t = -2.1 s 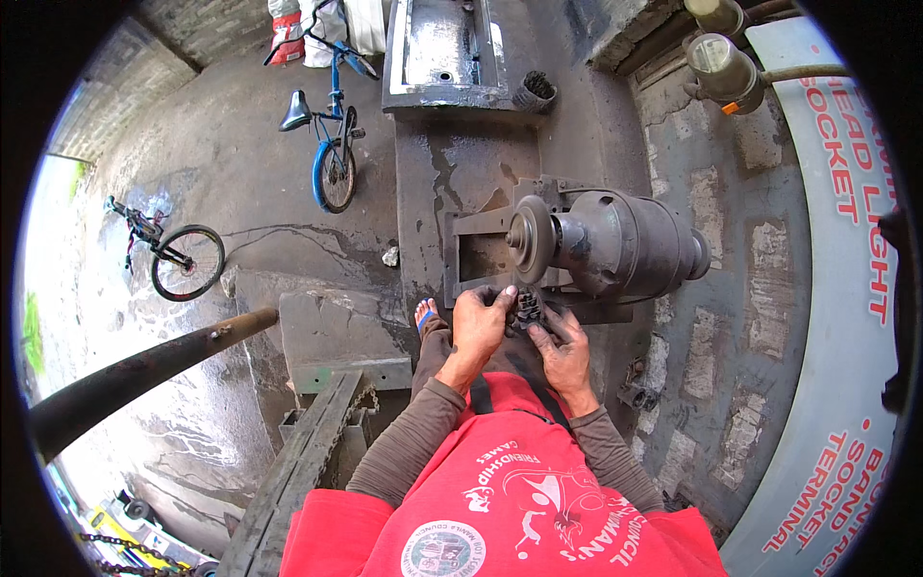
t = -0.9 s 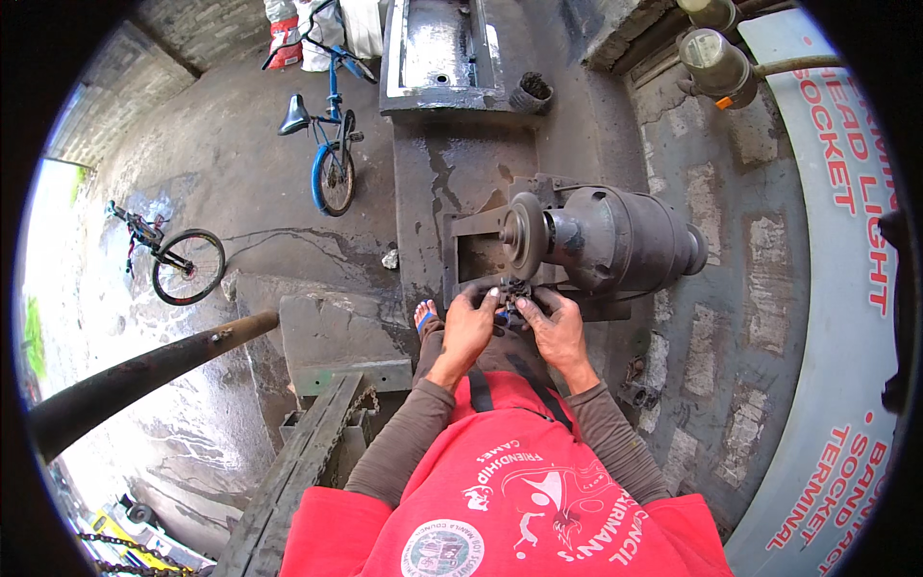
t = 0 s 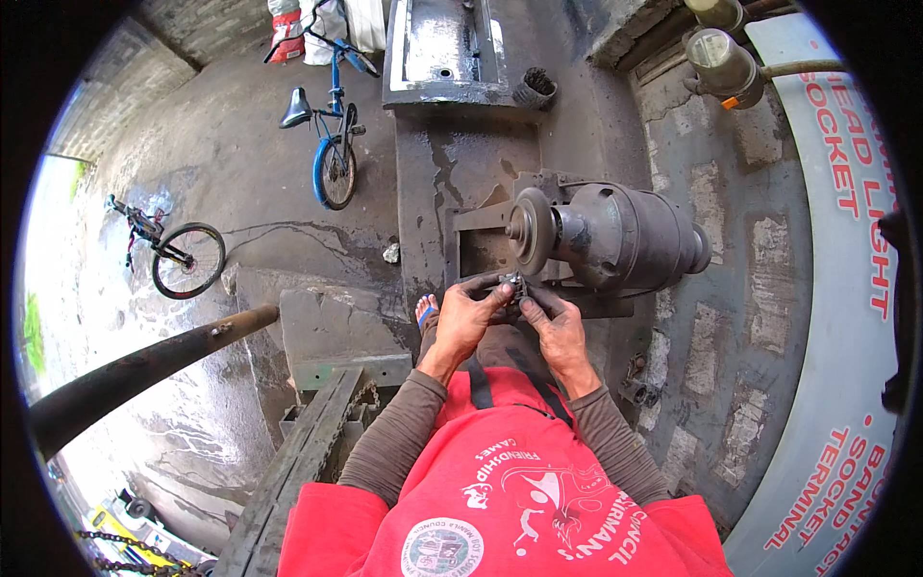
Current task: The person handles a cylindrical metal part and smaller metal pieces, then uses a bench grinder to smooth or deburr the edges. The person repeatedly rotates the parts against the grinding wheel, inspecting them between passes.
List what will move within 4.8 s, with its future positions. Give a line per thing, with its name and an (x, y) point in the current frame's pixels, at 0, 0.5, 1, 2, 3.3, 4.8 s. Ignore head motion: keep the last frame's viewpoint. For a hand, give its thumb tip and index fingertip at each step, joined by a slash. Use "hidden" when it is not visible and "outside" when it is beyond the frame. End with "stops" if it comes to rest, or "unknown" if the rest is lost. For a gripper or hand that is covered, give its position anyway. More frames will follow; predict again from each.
small dark metal ring assembly: (513, 291) (517, 296) (514, 290) (596, 421) hidden hidden
rusty flanged metal end cap: hidden hidden hidden (636, 364) hidden (518, 297)
left hand: (510, 286)/(511, 279) (511, 271)/(513, 289) (520, 306)/(513, 281) (524, 350)/(514, 340) (501, 390)/(489, 384) (520, 298)/(519, 294)
right hand: (523, 304)/(519, 294) (525, 308)/(523, 296) (527, 298)/(521, 294) (602, 423)/(597, 426) (637, 328)/(644, 316) (532, 305)/(518, 296)

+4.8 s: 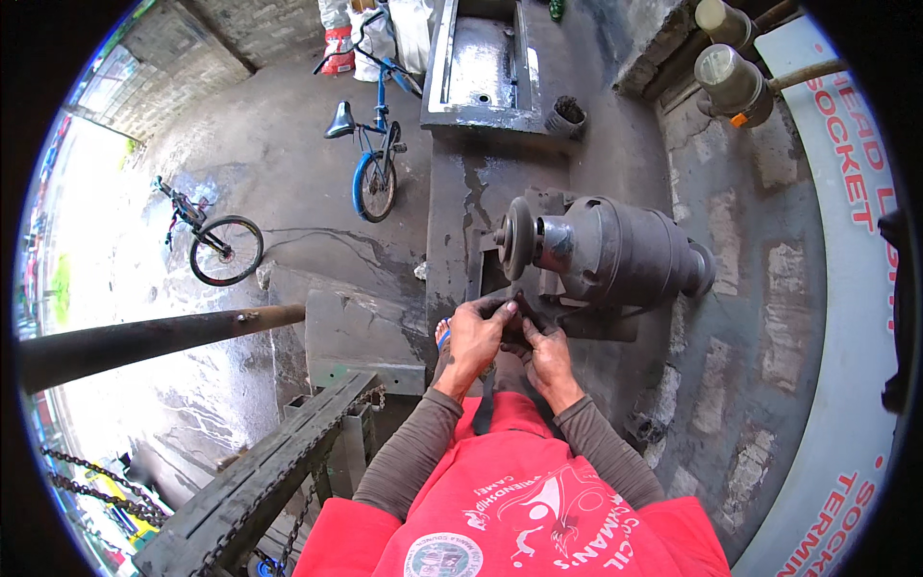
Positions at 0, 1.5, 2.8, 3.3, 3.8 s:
left hand: (512, 307)/(513, 304) (514, 298)/(519, 292) (503, 299)/(503, 293) (501, 307)/(506, 302) (495, 296)/(501, 289)
right hand: (526, 317)/(514, 307) (535, 305)/(527, 300) (527, 297)/(517, 297) (519, 309)/(516, 307) (514, 310)/(512, 310)

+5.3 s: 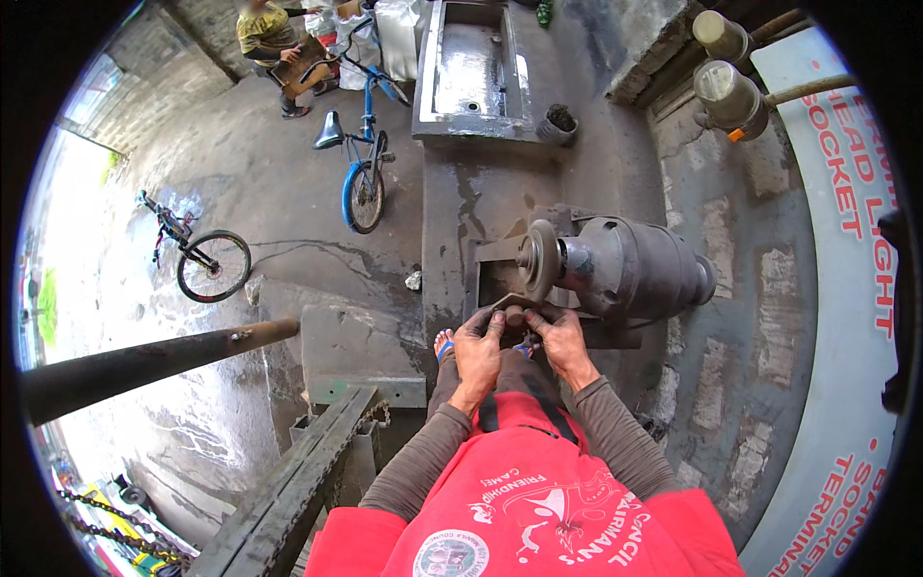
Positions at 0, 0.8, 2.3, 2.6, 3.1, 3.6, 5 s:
rusty flanged metal end cap: (513, 312) (518, 317) (532, 320) (525, 315) (533, 333) (529, 320) (529, 317)
left hand: (501, 313)/(506, 307) (500, 314)/(517, 307) (515, 310)/(536, 318) (509, 305)/(529, 303) (519, 322)/(535, 322) (504, 304)/(527, 309) (509, 304)/(525, 313)
right hand: (525, 312)/(519, 310) (525, 332)/(518, 322) (543, 325)/(533, 325) (536, 315)/(527, 314) (545, 346)/(535, 338) (531, 318)/(523, 314) (523, 323)/(522, 322)

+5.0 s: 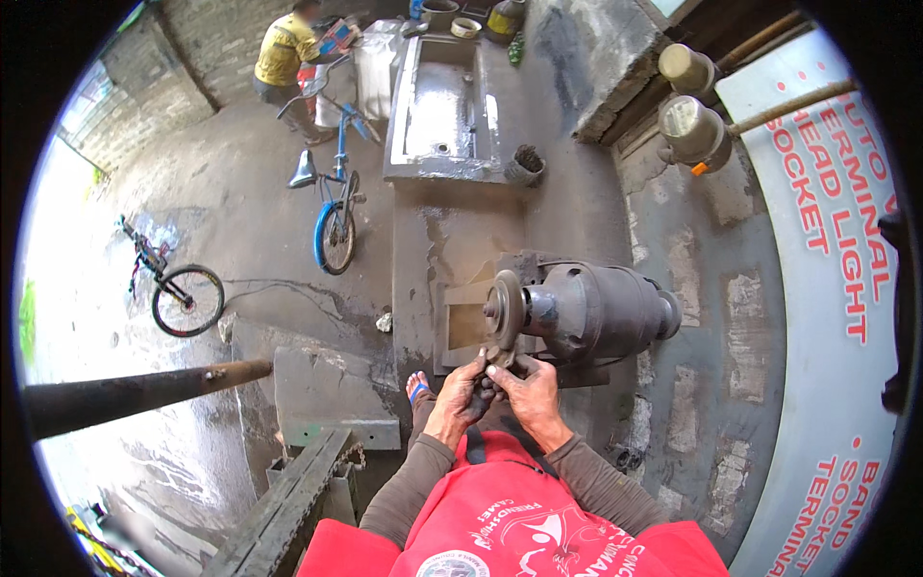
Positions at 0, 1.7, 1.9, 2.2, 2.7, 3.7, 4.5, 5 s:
rusty flanged metal end cap: (498, 362) (513, 377) (511, 366) (515, 367) (505, 365) (501, 363) (500, 374) (502, 353)
left hand: (478, 350)/(494, 358) (508, 375)/(514, 371) (510, 363)/(513, 360) (516, 367)/(516, 364) (515, 374)/(512, 368) (511, 372)/(509, 365) (509, 392)/(510, 382) (519, 363)/(511, 357)
right hand: (491, 368)/(490, 367) (519, 359)/(504, 363) (514, 353)/(504, 355) (515, 354)/(500, 352) (516, 362)/(505, 365) (520, 363)/(511, 369) (514, 368)/(498, 371) (515, 351)/(506, 354)

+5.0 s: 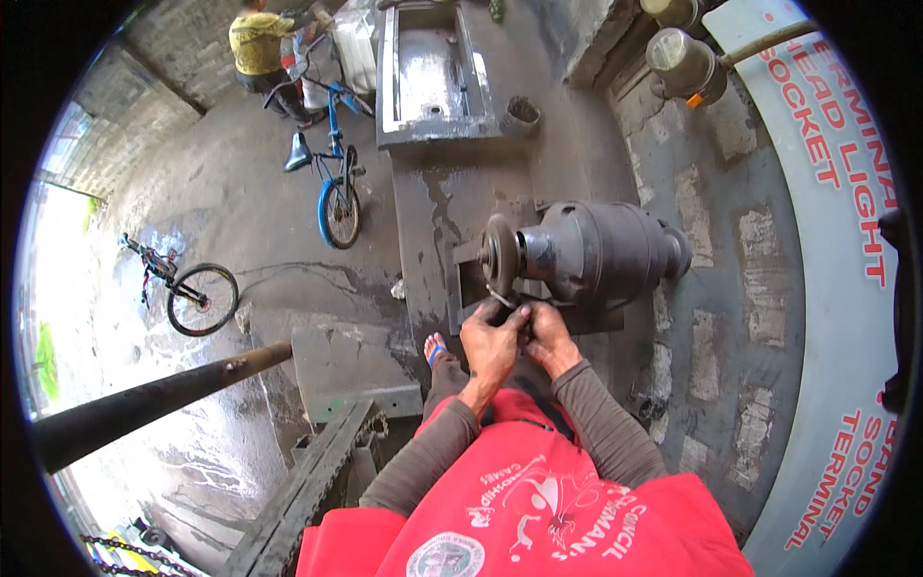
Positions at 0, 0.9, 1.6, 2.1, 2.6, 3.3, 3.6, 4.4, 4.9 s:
left hand: (524, 312)/(516, 306) (483, 299)/(510, 300) (486, 305)/(510, 305) (481, 312)/(495, 313) (490, 313)/(506, 310) (478, 302)/(494, 301) (488, 306)/(509, 305) (517, 331)/(509, 319) (508, 320)/(509, 310)

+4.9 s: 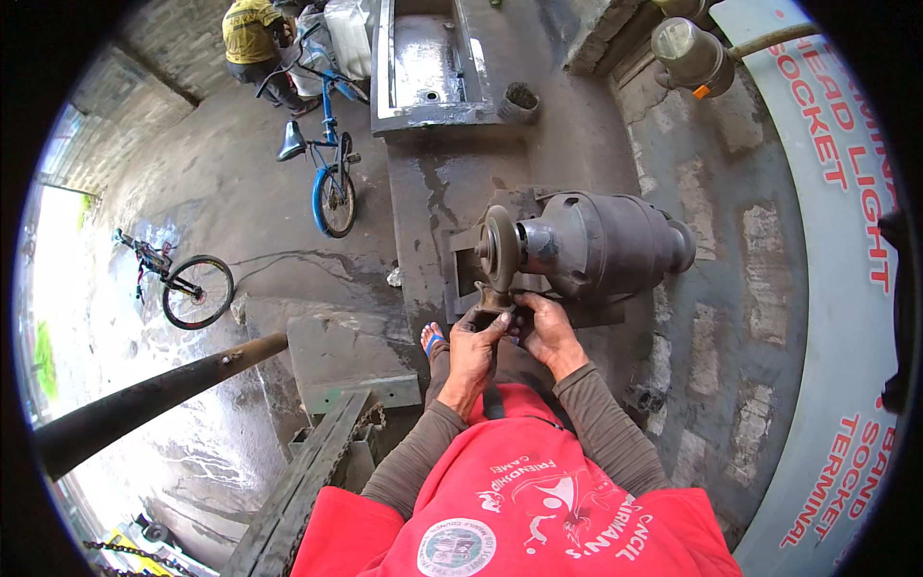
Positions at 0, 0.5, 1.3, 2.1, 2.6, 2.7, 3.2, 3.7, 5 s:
rusty flanged metal end cap: (495, 303) (513, 297) (527, 355) (620, 426) hidden hidden hidden hidden hidden
cylindrical gray metal housing: (643, 400) (643, 400) (643, 400) (643, 400) (645, 399) (650, 399) (671, 391) (508, 312) (510, 310)
left hand: (507, 314)/(508, 303) (525, 305)/(523, 298) (519, 379)/(523, 359) (527, 409)/(519, 397) (514, 417)/(504, 406) (512, 421)/(502, 410) (590, 441)/(582, 390) (483, 325)/(478, 315) (464, 298)/(493, 299)
right hand: (520, 296)/(507, 294) (525, 285)/(513, 283) (548, 365)/(542, 358) (625, 426)/(621, 433) (634, 382)/(643, 411) (635, 386)/(648, 400) (643, 420)/(665, 362) (507, 331)/(519, 284) (509, 316)/(545, 293)

